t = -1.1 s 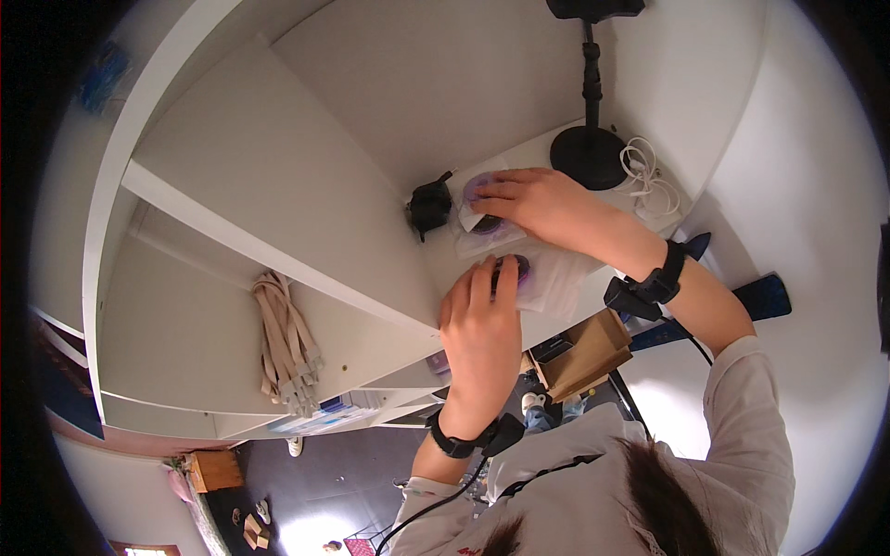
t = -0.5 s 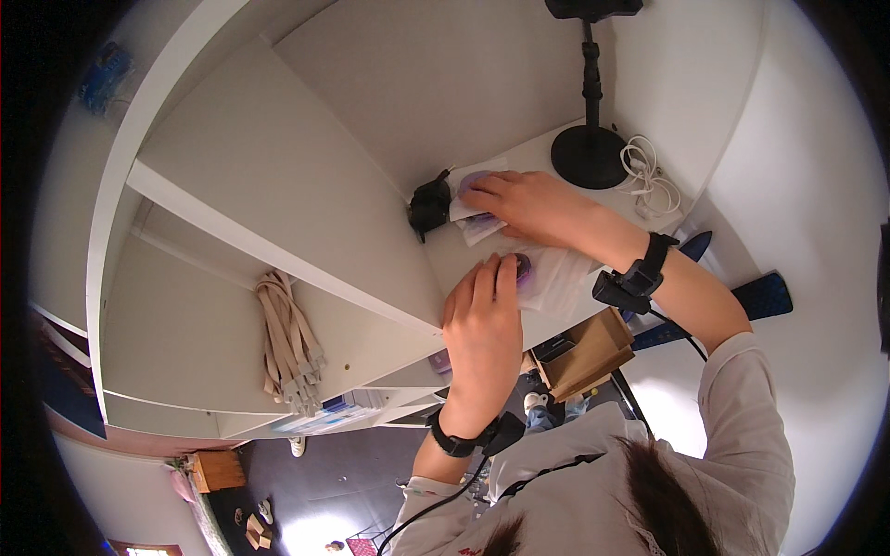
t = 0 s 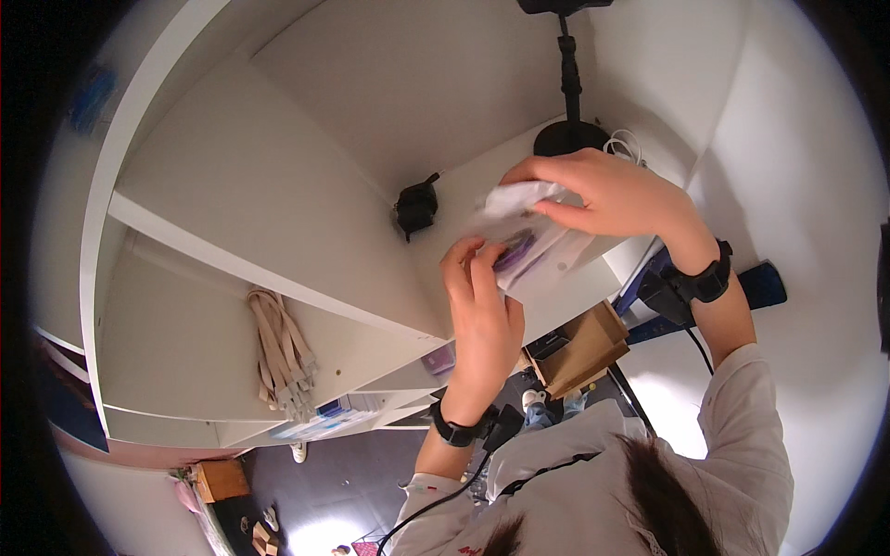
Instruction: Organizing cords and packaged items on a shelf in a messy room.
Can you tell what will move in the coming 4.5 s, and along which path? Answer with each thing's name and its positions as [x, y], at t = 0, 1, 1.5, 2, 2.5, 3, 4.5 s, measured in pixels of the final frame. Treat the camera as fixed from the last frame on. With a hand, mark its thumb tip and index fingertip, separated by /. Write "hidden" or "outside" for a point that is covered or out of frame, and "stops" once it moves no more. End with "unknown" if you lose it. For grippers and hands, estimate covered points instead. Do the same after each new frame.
white packet with purple disc: [521, 196] [500, 191] [490, 199] [497, 192] [461, 165] [471, 168] [458, 164]
white packet with purple disc: [512, 222] [511, 209] [503, 215] [512, 212] [465, 185] [475, 194] [469, 187]
white packet with purple disc: [534, 256] [519, 227] [511, 227] [524, 232] [475, 199] [485, 202] [476, 199]
left hand: [496, 294]/[495, 247] [528, 236]/[476, 208] [508, 245]/[460, 206] [507, 252]/[459, 211] [520, 265]/[504, 231] [519, 246]/[506, 217] [491, 308]/[489, 287]
right hand: [548, 207]/[520, 188] [534, 196]/[510, 146] [522, 243]/[510, 177] [541, 212]/[513, 182] [496, 180]/[463, 151] [502, 198]/[477, 162] [516, 309]/[505, 297]

